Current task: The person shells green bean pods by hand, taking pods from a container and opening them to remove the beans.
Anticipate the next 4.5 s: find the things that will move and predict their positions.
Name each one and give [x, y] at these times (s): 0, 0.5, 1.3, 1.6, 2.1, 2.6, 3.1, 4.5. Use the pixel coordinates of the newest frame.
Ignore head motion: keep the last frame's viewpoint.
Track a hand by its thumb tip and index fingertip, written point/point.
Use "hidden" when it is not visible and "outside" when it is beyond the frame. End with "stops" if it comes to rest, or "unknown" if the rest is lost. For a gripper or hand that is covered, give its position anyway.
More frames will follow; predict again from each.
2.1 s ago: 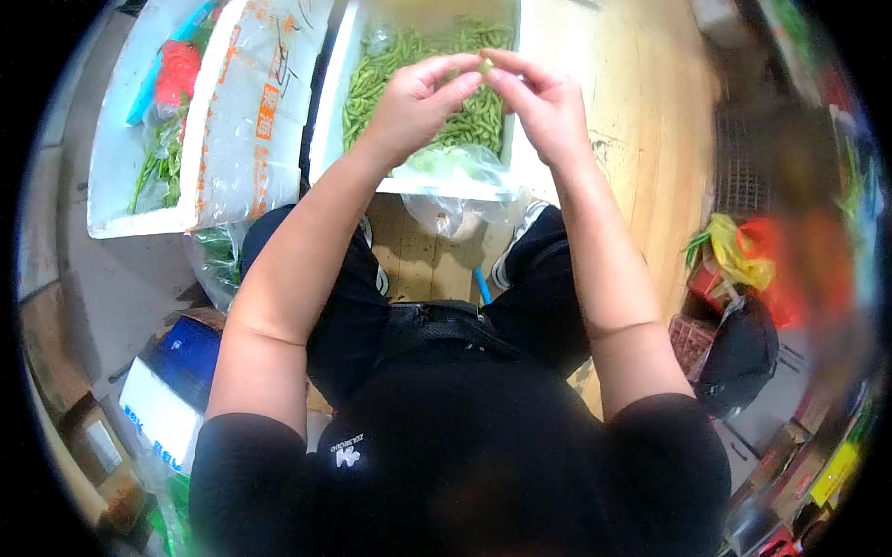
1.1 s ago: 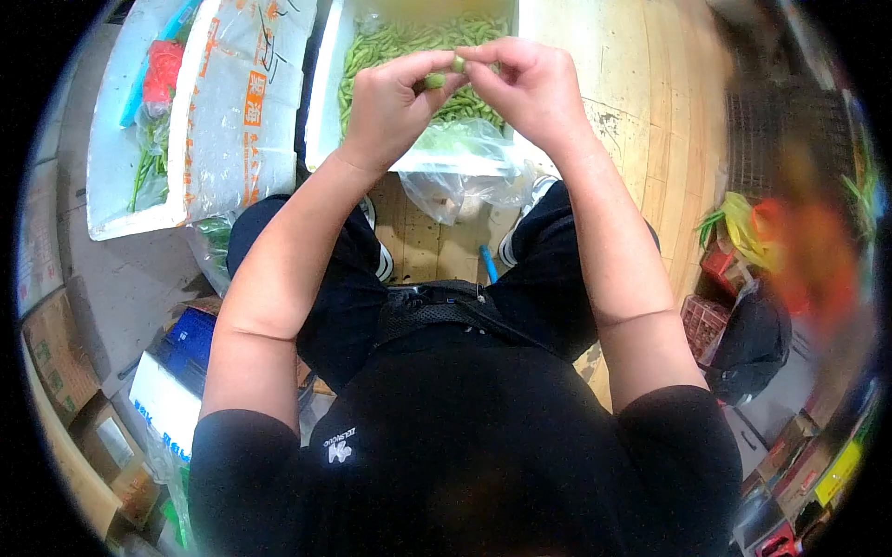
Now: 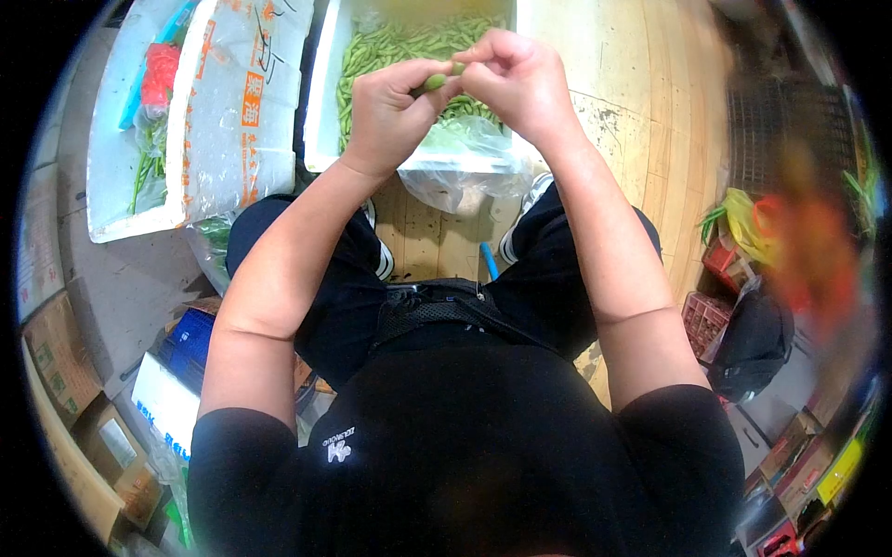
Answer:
green bean pod: [457, 68] [459, 65] [461, 67] [454, 65] [452, 66] [434, 61] [445, 57] [424, 49]
green bean pod: [432, 84] [427, 81] [409, 62] [411, 61] [413, 61] [393, 53] hidden hidden
left hand: [460, 84]/[455, 71] [462, 79]/[459, 71] [443, 62]/[454, 70] [442, 62]/[448, 65] [441, 67]/[443, 67] [421, 59]/[424, 53] [431, 58]/[436, 55] [408, 46]/[405, 52]
right hand: [462, 70]/[463, 67] [464, 65]/[463, 65] [476, 58]/[465, 54] [457, 69]/[452, 56] [468, 47]/[465, 41] [443, 72]/[450, 58] [456, 57]/[450, 63] [495, 43]/[460, 43]

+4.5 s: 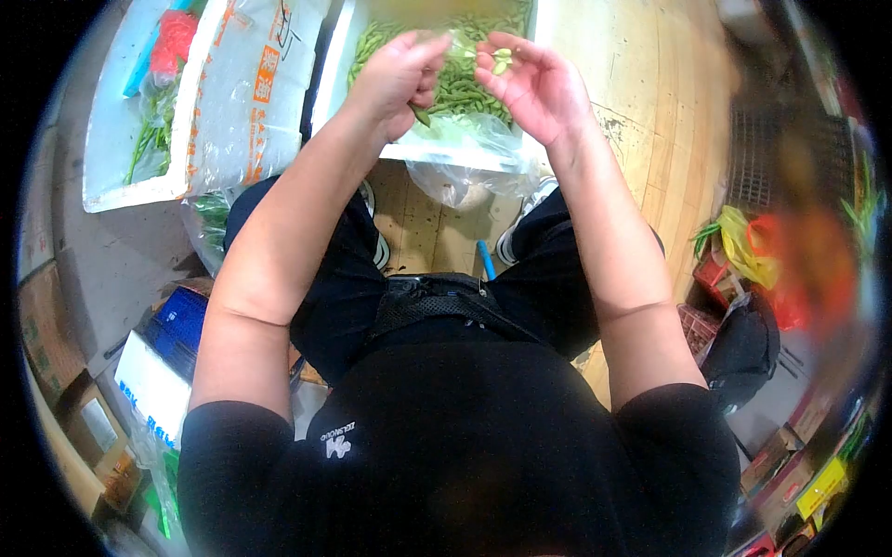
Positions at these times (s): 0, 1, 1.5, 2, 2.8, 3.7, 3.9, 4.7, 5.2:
green bean pod: hidden [359, 33] [431, 61] [484, 65] [465, 68] [481, 64] [477, 76] [474, 80] [548, 32]
green bean pod: [421, 116] [392, 79] [393, 80] [394, 82] hidden hidden hidden hidden hidden
left hand: [442, 35]/[438, 41] [353, 8]/[383, 4] [395, 27]/[412, 22] [412, 36]/[428, 31] [472, 78]/[483, 74] [475, 85]/[471, 70] [467, 85]/[464, 70] [465, 80]/[473, 95] [476, 70]/[494, 82]
right hand: [526, 43]/[491, 39] [456, 83]/[443, 98] [464, 77]/[461, 77] [504, 76]/[504, 61] [484, 80]/[486, 64] [492, 74]/[481, 60] [492, 87]/[485, 69] [493, 83]/[484, 77] [555, 32]/[519, 27]

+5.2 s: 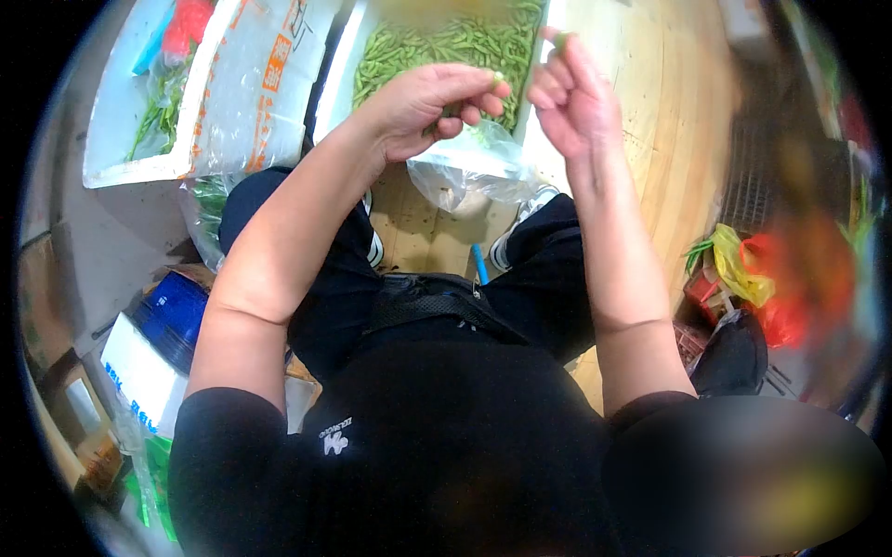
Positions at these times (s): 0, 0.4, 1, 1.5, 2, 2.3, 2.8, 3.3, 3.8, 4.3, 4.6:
green bean pod: [560, 42] [508, 62] [487, 61] [492, 69] [494, 75] [495, 75] [500, 76] [490, 73] [490, 70] [485, 71] [484, 75]
green bean pod: hidden [443, 108] hidden hidden hidden hidden hidden hidden [434, 129] stops
green bean pod half: [496, 78] [467, 83] hidden hidden hidden hidden hidden hidden hidden hidden [453, 91]
left hand: [487, 73]/[504, 87] [471, 56]/[495, 60] [486, 75]/[486, 65] [491, 85]/[488, 73] [489, 89]/[488, 79] [493, 87]/[494, 80] [487, 78]/[492, 77] [482, 77]/[478, 79] [478, 72]/[478, 75] [474, 74]/[473, 77] [468, 73]/[466, 77]
right hand: [567, 42]/[533, 35] [525, 54]/[486, 50] [501, 65]/[491, 61] [500, 76]/[497, 67] [499, 85]/[502, 79] [500, 80]/[504, 78] [514, 72]/[505, 69] [487, 88]/[485, 73] [493, 78]/[484, 66] [489, 79]/[477, 63] [487, 83]/[481, 66]

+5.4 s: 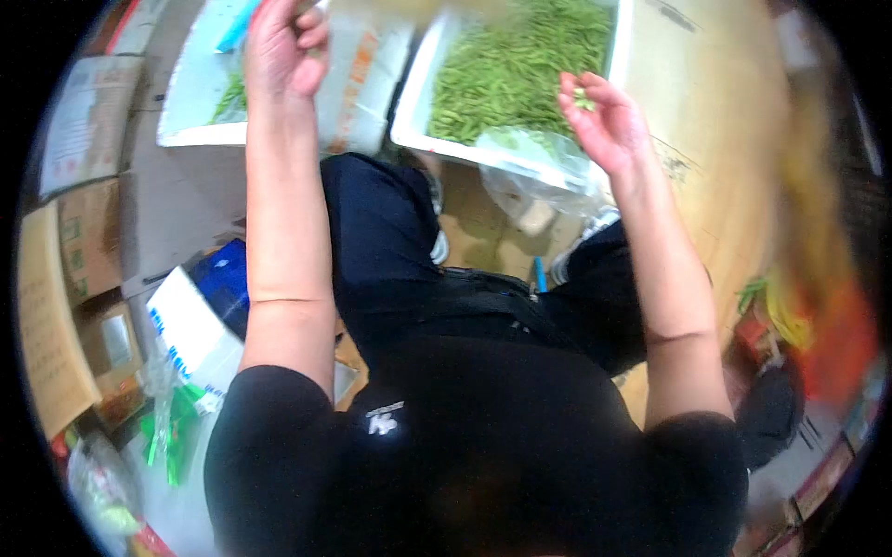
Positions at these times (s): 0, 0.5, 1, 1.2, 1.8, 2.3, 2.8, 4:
green bean pod: hidden hidden [500, 105] [495, 109] [504, 125] [501, 126] [501, 119] hidden
left hand: outside [287, 18]/[314, 3] [541, 66]/[546, 53] [545, 66]/[550, 58] [546, 72]/[549, 76] [549, 76]/[561, 76] [543, 67]/[545, 60] [417, 12]/[424, 15]
right hand: [589, 85]/[578, 75] [590, 88]/[572, 68] [583, 74]/[570, 64] [563, 76]/[558, 60] [567, 92]/[569, 82] [580, 74]/[577, 73] [576, 74]/[574, 78] [232, 75]/[243, 62]

